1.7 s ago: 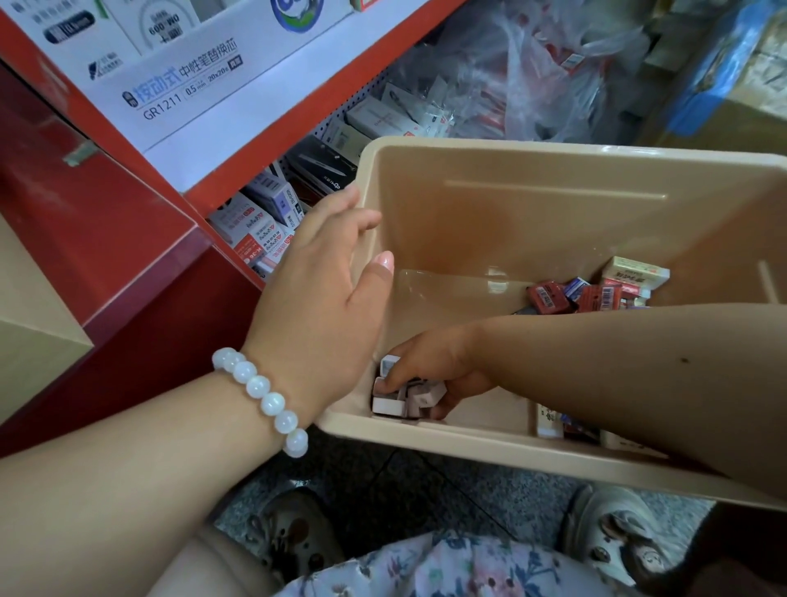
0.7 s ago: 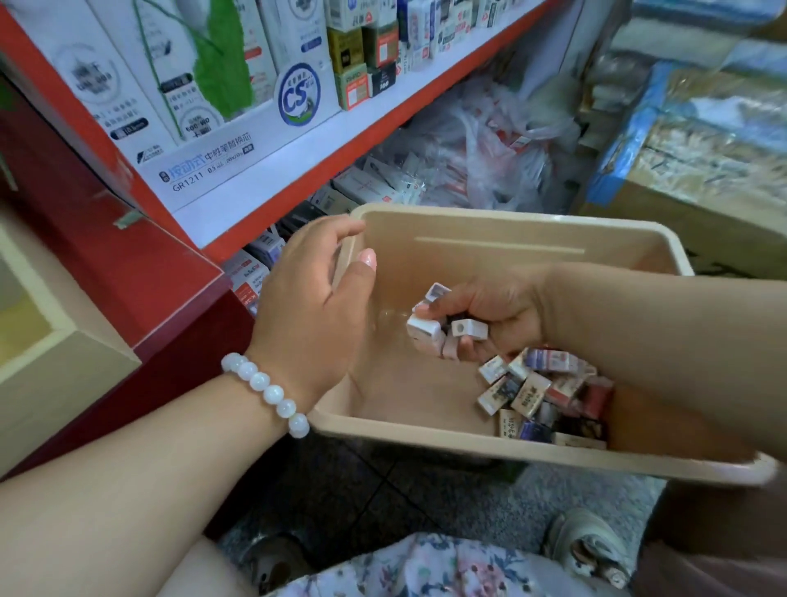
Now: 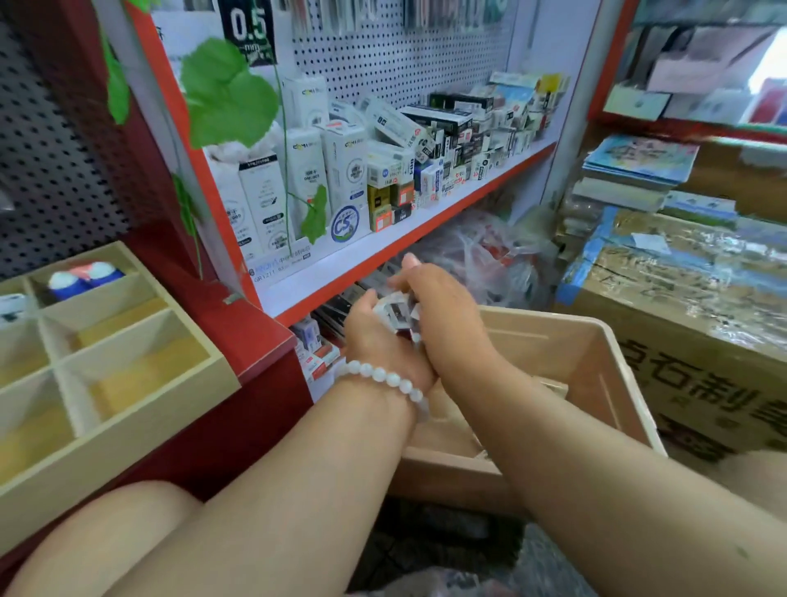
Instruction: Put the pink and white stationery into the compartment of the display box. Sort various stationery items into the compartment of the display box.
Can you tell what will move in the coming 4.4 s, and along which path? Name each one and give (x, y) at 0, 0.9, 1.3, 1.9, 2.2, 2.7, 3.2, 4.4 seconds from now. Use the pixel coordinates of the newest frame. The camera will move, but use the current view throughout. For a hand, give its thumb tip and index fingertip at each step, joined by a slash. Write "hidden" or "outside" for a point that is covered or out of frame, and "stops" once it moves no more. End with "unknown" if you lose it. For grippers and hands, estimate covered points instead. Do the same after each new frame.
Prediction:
bunch of pink and white erasers: (397, 314) outside outside outside outside hidden hidden hidden
left hand: (386, 288)/(415, 281) outside unknown
right hand: (397, 260)/(384, 290) outside unknown

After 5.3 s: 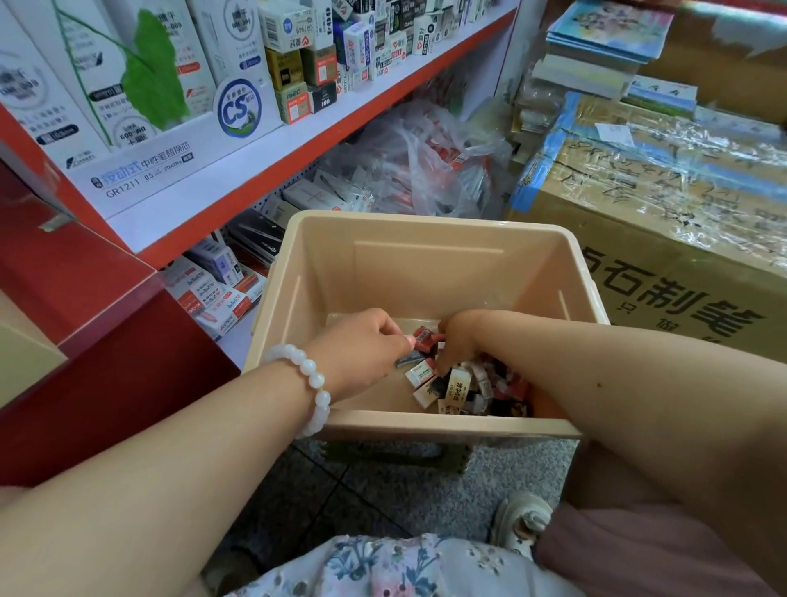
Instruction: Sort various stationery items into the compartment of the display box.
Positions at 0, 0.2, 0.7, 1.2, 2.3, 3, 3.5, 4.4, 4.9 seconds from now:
red eraser: hidden hidden hidden hidden hidden hidden (156, 173) outside outside
red eraser: hidden hidden hidden (350, 273) (326, 277) (320, 252) (158, 232) hidden outside
blue and white eraser: hidden hidden hidden hidden (335, 265) (326, 239) hidden hidden hidden
blue and white eraser: hidden hidden (429, 278) (355, 294) (338, 302) (331, 281) hidden hidden outside
beige eraser: hidden hidden hidden (351, 317) (333, 327) (327, 308) (207, 319) outside outside
black eraser: hidden hidden hidden hidden hidden (408, 251) (193, 282) outside outside
left hand: (415, 334)/(407, 343) (416, 335)/(408, 345) (385, 292)/(394, 318) (339, 248)/(384, 263) (329, 252)/(363, 265) (324, 233)/(351, 244) (181, 206)/(203, 200) unknown
right hand: (439, 373)/(453, 354) (438, 369)/(441, 349) (420, 309)/(434, 311) (346, 332)/(322, 267) (396, 371)/(398, 352) (394, 229)/(413, 239) (134, 248)/(139, 197) outside outside

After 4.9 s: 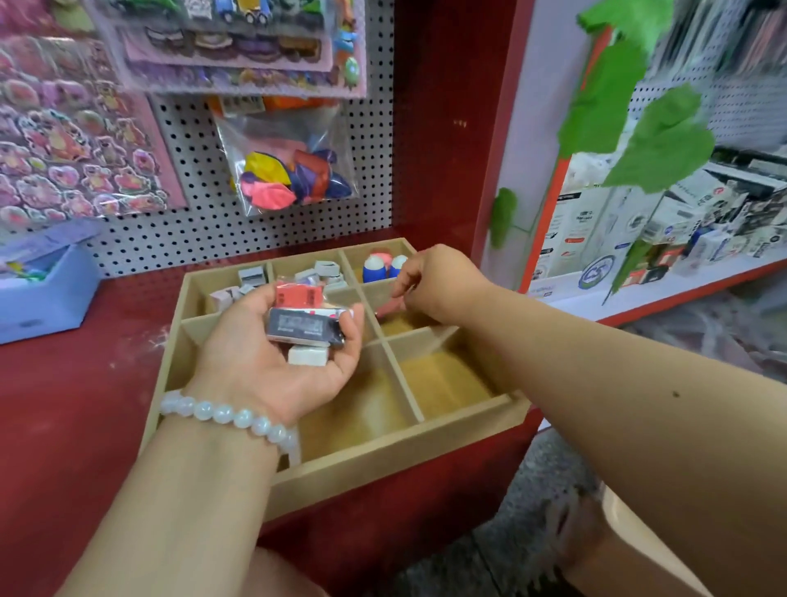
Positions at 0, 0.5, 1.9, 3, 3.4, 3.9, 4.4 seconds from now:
red eraser: (299, 295) (312, 296) (407, 304) stops
blue and white eraser: hidden hidden (317, 296) (327, 283) (311, 313) (294, 345) (294, 345)
blue and white eraser: (322, 311) (330, 316) (328, 316) (255, 308) (250, 308) (245, 309) (259, 317)
beige eraser: hidden hidden (313, 305) (242, 296) (245, 293) (249, 289) (293, 275)
beige eraser: (307, 354) (316, 359) (316, 361) (249, 354) (244, 356) (237, 359) (247, 369)
black eraser: (304, 327) (315, 330) (316, 333) (249, 327) (242, 331) (233, 335) (246, 344)
left hand: (299, 277)/(335, 281) (315, 277)/(348, 288) (309, 288)/(351, 295) (237, 285)/(283, 273) unknown
right hand: (404, 304)/(390, 299) (379, 277)/(364, 281) (420, 282)/(418, 289) (350, 269)/(339, 263) unknown

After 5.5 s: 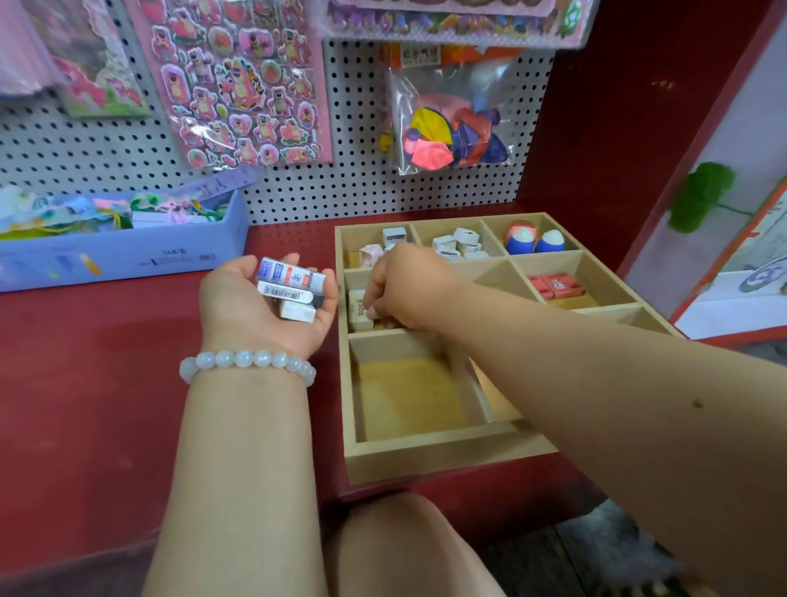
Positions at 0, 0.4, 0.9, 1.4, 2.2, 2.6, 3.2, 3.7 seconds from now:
blue and white eraser: (290, 276) (318, 255) (355, 252) (300, 265) (354, 252) (406, 285) (470, 297) (475, 299)
beige eraser: (298, 311) (317, 294) (359, 290) (303, 289) (331, 286) (373, 315) (349, 289) (400, 247)
black eraser: (289, 294) (312, 274) (384, 273) (394, 339) (367, 387) stops
left hand: (269, 256)/(308, 252) (280, 225)/(338, 230) (302, 212)/(398, 235) (270, 247)/(311, 254) (333, 240)/(357, 243) (413, 237)/(427, 253) (343, 279)/(367, 248) (402, 246)/(401, 249)
right hand: (374, 297)/(371, 299) (347, 241)/(347, 246) (367, 246)/(360, 240) (420, 345)/(416, 320) (409, 293)/(406, 298) (418, 262)/(399, 244) (498, 283)/(493, 281) (460, 238)/(458, 255)

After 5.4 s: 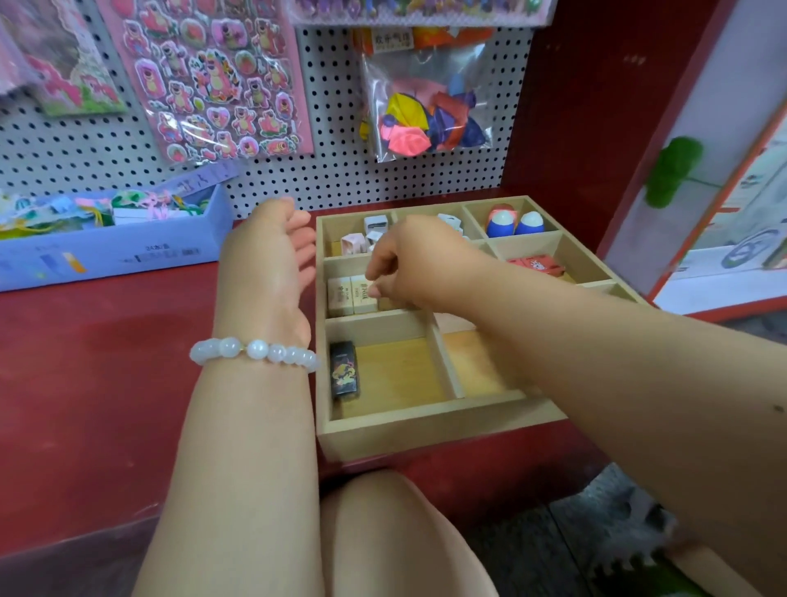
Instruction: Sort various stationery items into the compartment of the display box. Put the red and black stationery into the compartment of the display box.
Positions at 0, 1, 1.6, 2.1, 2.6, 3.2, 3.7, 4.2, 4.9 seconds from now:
left hand: (291, 199)/(321, 212) outside outside outside outside outside unknown
right hand: (366, 284)/(366, 274) outside outside outside outside outside outside outside outside

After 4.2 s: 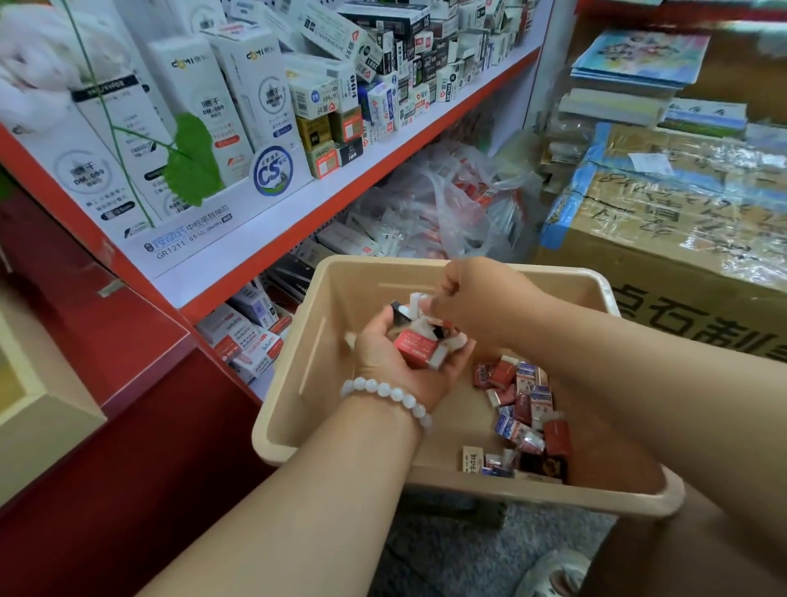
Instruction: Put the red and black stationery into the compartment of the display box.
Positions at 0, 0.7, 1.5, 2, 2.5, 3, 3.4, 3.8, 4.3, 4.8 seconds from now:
red and white eraser: (424, 304) (392, 240) outside outside outside stops
red and white eraser: (419, 348) (339, 352) outside hidden hidden hidden hidden outside outside outside
beige eraser: (422, 329) (348, 323) outside outside outside outside outside outside outside outside
beige eraser: (454, 342) (383, 338) outside outside outside outside outside outside outside outside
black eraser: (401, 315) (327, 304) outside outside outside outside outside outside outside outside
left hand: (401, 300)/(418, 307) (318, 270)/(363, 293) unknown
right hand: (421, 296)/(441, 303) (385, 233)/(390, 246) outside outside outside unknown

